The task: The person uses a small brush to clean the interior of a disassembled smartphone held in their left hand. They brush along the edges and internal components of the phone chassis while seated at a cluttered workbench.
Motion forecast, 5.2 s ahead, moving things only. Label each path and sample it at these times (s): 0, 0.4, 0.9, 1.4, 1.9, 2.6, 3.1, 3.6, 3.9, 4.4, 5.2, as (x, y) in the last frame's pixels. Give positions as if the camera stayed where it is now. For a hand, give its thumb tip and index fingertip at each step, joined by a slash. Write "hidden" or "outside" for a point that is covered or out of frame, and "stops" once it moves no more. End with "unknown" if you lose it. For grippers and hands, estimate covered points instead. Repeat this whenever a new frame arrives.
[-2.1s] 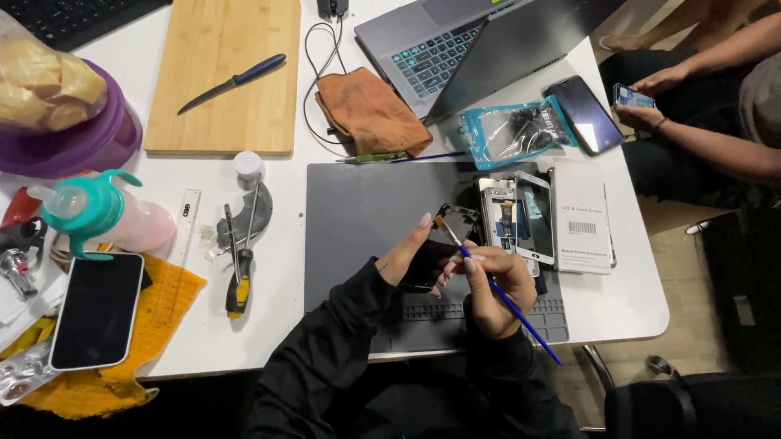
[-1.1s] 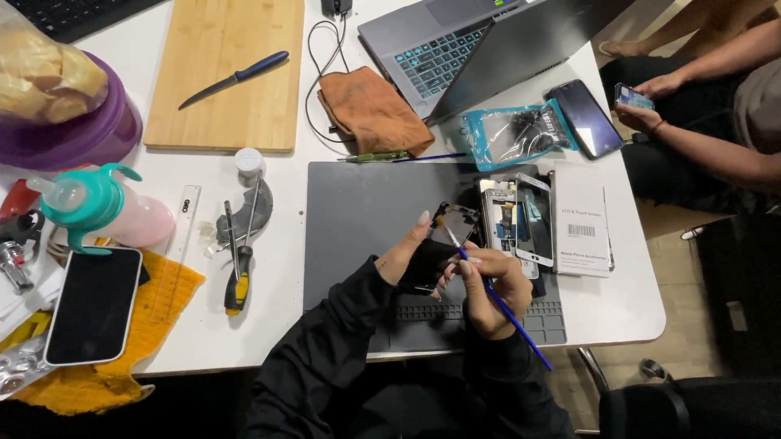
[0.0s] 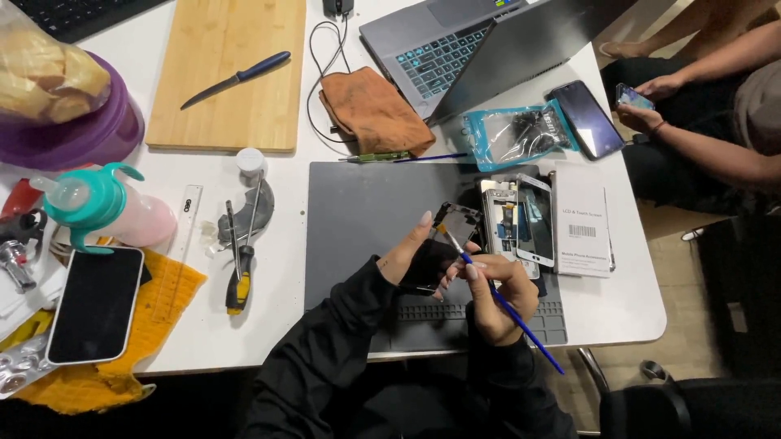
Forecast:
black smartphone chassis: (437, 249) (436, 249) (437, 248) (434, 246) (434, 244) (434, 243) (437, 245) (442, 245) (438, 243) (433, 238) (425, 232)
small blue-handled flat brush: (499, 298) (515, 296) (524, 297) (511, 294) (517, 305) (519, 313) (516, 308) (488, 317) (515, 309) (471, 316) (484, 320)
left hand: (427, 201)/(457, 265) (422, 209)/(473, 253) (421, 208)/(471, 251) (420, 206)/(470, 248) (415, 209)/(457, 266) (413, 202)/(463, 253) (421, 207)/(456, 268) (432, 218)/(475, 245) (419, 203)/(458, 266) (406, 205)/(467, 227) (398, 200)/(463, 223)
right hand: (465, 267)/(470, 272) (493, 255)/(498, 264) (510, 252)/(508, 263) (487, 251)/(490, 260) (490, 256)/(492, 274) (485, 264)/(487, 285) (489, 260)/(487, 276) (459, 265)/(456, 281) (496, 258)/(490, 273) (453, 272)/(449, 285) (469, 269)/(465, 285)

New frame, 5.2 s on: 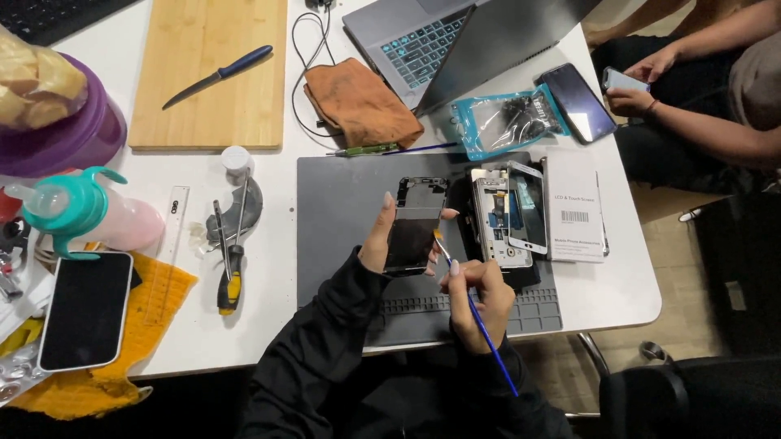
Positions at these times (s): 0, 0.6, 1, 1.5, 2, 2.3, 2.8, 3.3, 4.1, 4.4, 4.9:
small blue-handled flat brush: (475, 312) (498, 299) (509, 309) (493, 285) (482, 295) (496, 295) (469, 288) (470, 299) (477, 298) (458, 319) (464, 312)
left hand: (386, 194)/(453, 215) (382, 192)/(455, 214) (380, 192)/(451, 211) (383, 192)/(454, 216) (382, 193)/(452, 214) (382, 193)/(452, 214) (388, 194)/(446, 201) (389, 194)/(445, 200) (397, 198)/(452, 221) (393, 198)/(448, 206) (380, 194)/(443, 204)
right hand: (458, 262)/(456, 277) (457, 275)/(463, 278) (458, 282)/(467, 290) (457, 250)/(459, 256) (442, 260)/(450, 268) (458, 254)/(463, 265) (428, 248)/(433, 266) (434, 252)/(435, 278) (460, 248)/(451, 275) (424, 276)/(429, 302) (429, 276)/(438, 294)

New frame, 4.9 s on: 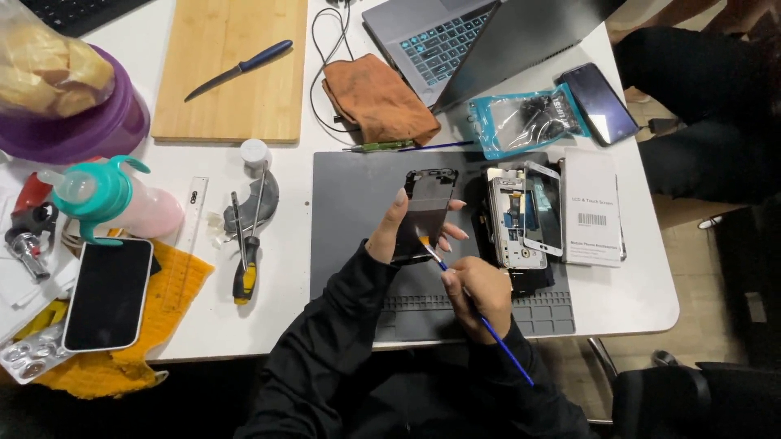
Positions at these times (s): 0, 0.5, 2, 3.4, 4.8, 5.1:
black smartphone chassis: (425, 216) (428, 214) (412, 208) (439, 223) (429, 224) (430, 225)
small blue-handled flat brush: (477, 311) (472, 317) (471, 329) (494, 284) (507, 250) (513, 250)
left hand: (396, 191)/(458, 202) (409, 203)/(455, 202) (381, 188)/(450, 192) (437, 214)/(443, 202) (413, 192)/(451, 230) (416, 192)/(453, 232)
right hand: (442, 273)/(451, 292) (453, 270)/(443, 293) (446, 289)/(441, 305) (455, 249)/(463, 241) (466, 224)/(467, 220) (474, 225)/(470, 225)

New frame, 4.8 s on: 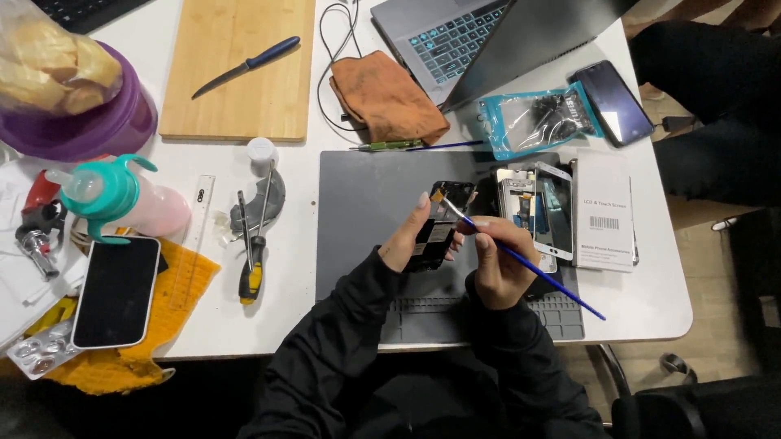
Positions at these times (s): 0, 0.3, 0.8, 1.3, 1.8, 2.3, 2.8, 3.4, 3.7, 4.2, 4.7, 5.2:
small blue-handled flat brush: (519, 256) (525, 256) (537, 247) (515, 266) (520, 261) (529, 260) (542, 262) (544, 264) (550, 263) (537, 261) stops
left hand: (422, 194)/(460, 233) (425, 193)/(463, 235) (427, 196)/(467, 238) (423, 193)/(459, 233) (426, 196)/(464, 234) (445, 214)/(469, 239) (459, 240)/(473, 241) (429, 205)/(463, 236) (430, 191)/(468, 235) (437, 208)/(464, 238) (428, 204)/(460, 236) (439, 212)/(463, 235)
right hand: (477, 228)/(478, 224) (485, 230)/(481, 229) (494, 223)/(488, 225) (478, 239)/(474, 232) (487, 232)/(484, 227) (499, 227)/(494, 226) (512, 223)/(505, 228) (518, 227)/(510, 230) (526, 225)/(516, 230) (510, 232)/(503, 232) (508, 231)/(501, 238) (504, 231)/(491, 238)

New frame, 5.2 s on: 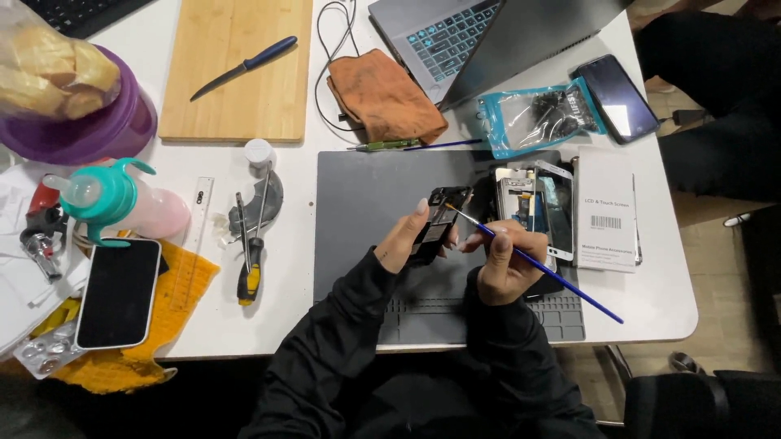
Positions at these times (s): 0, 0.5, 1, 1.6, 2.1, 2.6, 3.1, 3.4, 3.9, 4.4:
small blue-handled flat brush: (533, 262) (530, 265) (522, 277) (528, 268) (536, 264) (536, 265) (530, 270) (526, 268) (524, 268) (532, 265)
left hand: (437, 212)/(463, 234) (430, 204)/(463, 234) (441, 215)/(467, 229) (410, 197)/(456, 232) (429, 218)/(461, 232) (430, 204)/(465, 232) (444, 216)/(466, 247) (446, 217)/(473, 236) (419, 194)/(459, 238) (417, 193)/(462, 231)
right hand: (503, 231)/(489, 238) (496, 234)/(487, 242) (476, 243)/(471, 243) (497, 231)/(489, 241) (505, 226)/(494, 240) (513, 228)/(502, 237) (507, 233)/(489, 240) (500, 234)/(491, 239) (492, 232)/(485, 241) (499, 230)/(490, 239)

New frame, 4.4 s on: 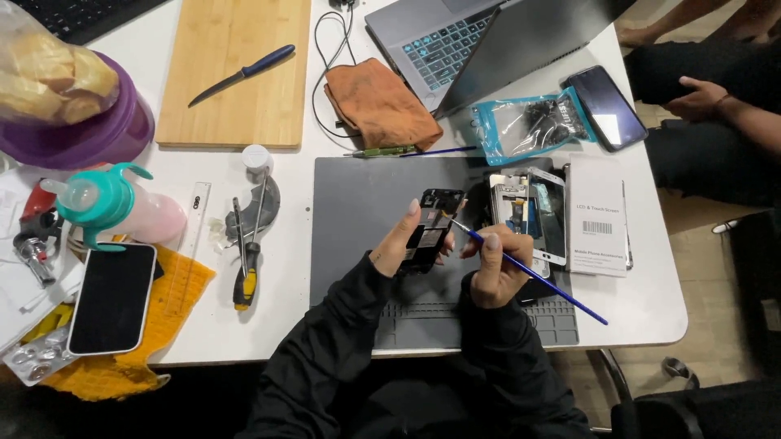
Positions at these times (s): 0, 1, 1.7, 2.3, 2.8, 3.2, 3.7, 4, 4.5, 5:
small blue-handled flat brush: (526, 268) (524, 268) (524, 272) (511, 275) (509, 270) (506, 265) (503, 275) (512, 276) (501, 276) (503, 278)
left hand: (414, 198)/(458, 235) (401, 194)/(455, 228) (399, 188)/(456, 235) (423, 203)/(462, 227) (404, 198)/(451, 228) (401, 196)/(453, 227) (410, 200)/(454, 233) (413, 204)/(451, 233) (416, 204)/(452, 233) (429, 211)/(454, 234)
right hand: (493, 234)/(484, 243) (497, 231)/(487, 243) (503, 237)/(492, 244) (477, 239)/(471, 248) (474, 239)/(467, 248) (472, 239)/(464, 246) (473, 246)/(467, 241) (478, 244)/(473, 247) (476, 252)/(472, 244) (468, 248)/(464, 248)

